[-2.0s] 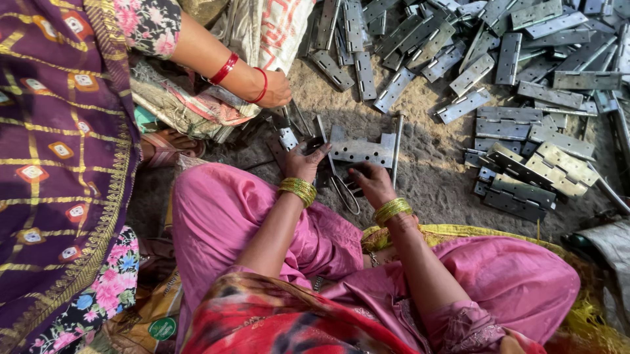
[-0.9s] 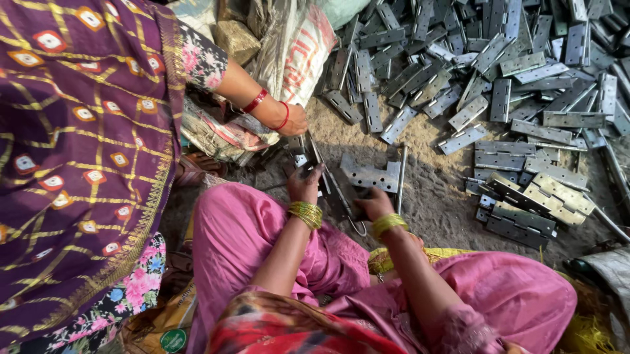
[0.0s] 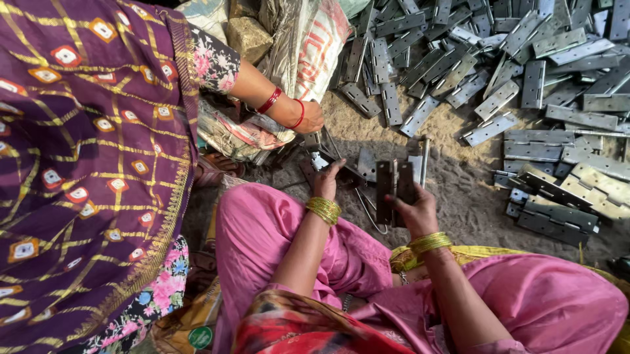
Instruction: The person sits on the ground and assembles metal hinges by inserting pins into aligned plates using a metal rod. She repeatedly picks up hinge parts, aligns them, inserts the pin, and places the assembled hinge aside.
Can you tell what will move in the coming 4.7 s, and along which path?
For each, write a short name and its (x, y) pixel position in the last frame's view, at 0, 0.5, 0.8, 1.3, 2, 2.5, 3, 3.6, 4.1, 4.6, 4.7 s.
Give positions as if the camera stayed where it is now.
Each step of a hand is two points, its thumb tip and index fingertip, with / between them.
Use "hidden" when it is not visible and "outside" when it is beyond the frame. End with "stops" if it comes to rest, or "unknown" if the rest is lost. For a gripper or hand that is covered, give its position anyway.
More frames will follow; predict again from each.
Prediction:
metal rod with a head: (424, 165) (424, 165) (424, 165) (424, 165) (424, 165) (424, 165) (424, 165) (424, 165) (424, 165) (424, 165) (435, 173)
steel butt hinge: (395, 192) (380, 197) (376, 200) (371, 201) (375, 200) (372, 201) (378, 205) (360, 185) (376, 182) stops
left hand: (341, 162)/(342, 165) (338, 160)/(341, 162) (340, 157)/(331, 152) (339, 157)/(340, 155) (344, 164)/(345, 167) (352, 163)/(350, 166) (353, 161)/(355, 165) (364, 164)/(372, 163) (382, 170)/(380, 174) (375, 172)/(376, 172) (376, 173)/(372, 171)
right hand: (385, 199)/(392, 184) (378, 205)/(383, 194) (376, 210)/(379, 197) (375, 212)/(379, 195) (373, 213)/(377, 199) (372, 212)/(375, 197) (376, 211)/(373, 203) (386, 190)/(385, 192) (382, 189)/(382, 199) (391, 189)/(394, 204) (416, 196)/(426, 200)

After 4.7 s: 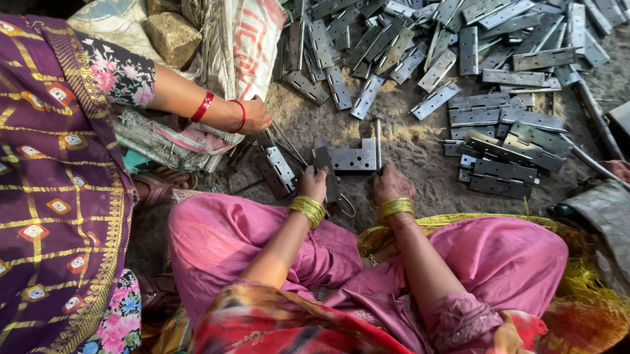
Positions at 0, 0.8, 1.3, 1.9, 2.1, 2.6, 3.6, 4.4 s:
metal rod with a head: (378, 152) (372, 114) (349, 142) (358, 130) (360, 151) (399, 131) (361, 145) (359, 150)
steel butt hinge: (326, 173) (322, 170) (322, 159) (319, 160) (318, 153) (317, 152) (325, 158) (314, 149)
left hand: (328, 163)/(324, 162) (328, 175)/(326, 166) (334, 173)/(331, 165) (333, 166)/(328, 163) (330, 166)/(327, 163) (329, 169)/(325, 160) (348, 175)/(316, 151) (325, 164)/(297, 161)
right hand: (370, 177)/(381, 178) (384, 159)/(380, 157) (367, 166)/(371, 172) (373, 160)/(370, 168) (366, 168)/(366, 169) (373, 158)/(369, 159) (361, 160)/(363, 174) (359, 161)/(365, 177)

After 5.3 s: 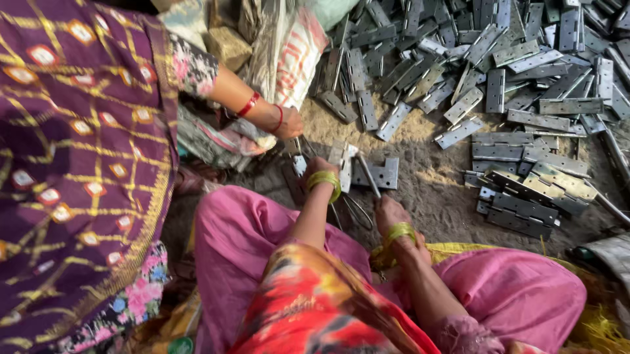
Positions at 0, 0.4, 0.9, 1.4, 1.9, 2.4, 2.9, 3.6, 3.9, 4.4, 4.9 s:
metal rod with a head: (368, 177) (397, 189) (390, 181) stops
steel butt hinge: (341, 165) (312, 183) (313, 199) (311, 196) (320, 187) (328, 204) (333, 205) (329, 207) (341, 210) (340, 204) (335, 206)
steel butt hinge: hidden (324, 232) (341, 213) (360, 194) (336, 185) (345, 201) (346, 201) (336, 205) (354, 209) (354, 206) (353, 203)
steel butt hinge: (393, 122) (393, 122) (393, 122) (393, 122) (393, 122) (408, 121) (392, 144) (363, 219) (365, 222) (368, 206) (372, 205)
left hand: (336, 167)/(320, 168) (311, 192)/(307, 183) (304, 190)/(309, 185) (299, 181)/(303, 193) (316, 179)/(325, 179) (335, 195)/(324, 190) (340, 196)/(337, 192) (334, 192)/(333, 195) (345, 203)/(344, 204) (346, 201)/(340, 205) (332, 200)/(338, 207)
right hand: (377, 198)/(384, 204) (378, 212)/(390, 203) (336, 218)/(344, 204) (373, 189)/(378, 184) (391, 150)/(400, 149) (398, 133)/(406, 128) (394, 150)/(395, 148) (369, 214)/(371, 202) (363, 207)/(359, 209) (370, 207)/(367, 202) (371, 205)/(368, 194)

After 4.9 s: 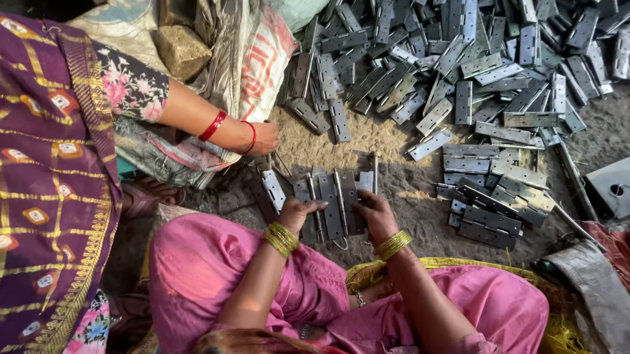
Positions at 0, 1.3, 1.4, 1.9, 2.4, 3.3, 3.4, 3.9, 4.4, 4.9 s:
metal rod with a head: (375, 175) (375, 175) (381, 180) (453, 162) (376, 174) (406, 177) stops
steel butt hinge: (313, 206) (345, 169) (353, 175) (353, 175) (354, 181) (369, 197) (370, 206) (380, 206) (514, 200) outside
steel butt hinge: (333, 205) (345, 169) (353, 175) (353, 175) (354, 181) (374, 201) (377, 210) (385, 207) (517, 205) outside
steel butt hinge: (352, 206) (345, 169) (353, 175) (353, 175) (354, 181) (377, 202) (382, 212) (391, 210) (517, 210) outside
left hand: (310, 201)/(316, 208) (357, 178)/(344, 161) (360, 179)/(350, 157) (361, 184)/(355, 165) (355, 190)/(355, 164) (365, 192)/(357, 181) (367, 197)/(361, 185) (376, 175)/(374, 160) (316, 184)/(323, 181) (320, 185)/(326, 184)
right hand: (351, 206)/(348, 194) (378, 206)/(388, 198) (374, 205)/(385, 198) (434, 187)/(420, 191) (391, 201)/(397, 201) (393, 187)/(385, 187) (397, 192)/(388, 190) (386, 201)/(388, 200) (525, 203)/(509, 197) outside

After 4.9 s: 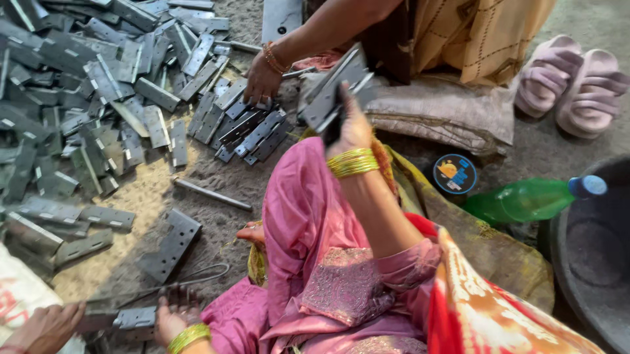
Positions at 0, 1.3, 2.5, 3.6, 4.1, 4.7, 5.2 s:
steel butt hinge: (333, 90) (239, 126) hidden hidden hidden hidden hidden
steel butt hinge: (338, 93) (247, 123) hidden hidden hidden hidden hidden
steel butt hinge: (342, 97) (254, 121) hidden hidden hidden hidden hidden
steel butt hinge: (178, 143) (190, 147) (202, 231) (209, 251) (197, 246) (223, 247) (219, 265)
left hand: (161, 297)/(165, 289) (182, 295)/(184, 289) (165, 290)/(182, 288) (162, 291)/(171, 287) (149, 300)/(154, 291) (164, 293)/(188, 300) (168, 299)/(178, 297)
right hand: (347, 81)/(334, 80) (172, 162)/(175, 151) (186, 241)/(167, 236) (183, 276)/(173, 276) (170, 287)/(150, 276) (194, 272)/(197, 272) (179, 288)/(183, 291)

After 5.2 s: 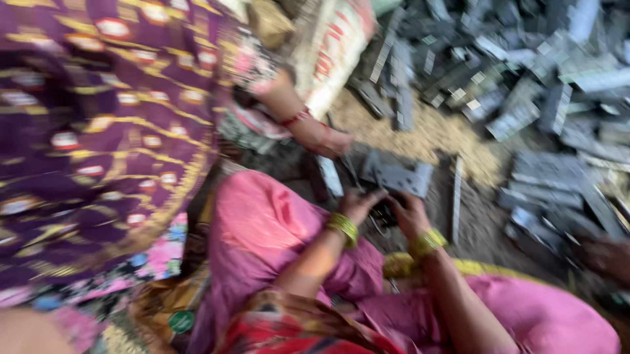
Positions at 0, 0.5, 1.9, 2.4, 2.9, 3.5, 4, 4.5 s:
steel butt hinge: (381, 205) (377, 197) (380, 186) (382, 188) (388, 190) (387, 193) (415, 175) (384, 183)
left hand: (383, 191)/(379, 195) (377, 186)/(379, 186) (381, 180)/(375, 182) (385, 186)/(379, 181) (390, 194)/(383, 187) (390, 191)/(386, 184) (363, 178)/(367, 180) (358, 165)/(362, 172)
right hand: (389, 196)/(382, 197) (384, 192)/(377, 185) (386, 180)/(379, 180) (394, 188)/(386, 184) (390, 200)/(386, 193) (391, 200)/(386, 190) (400, 195)/(409, 176) (389, 188)/(393, 176)

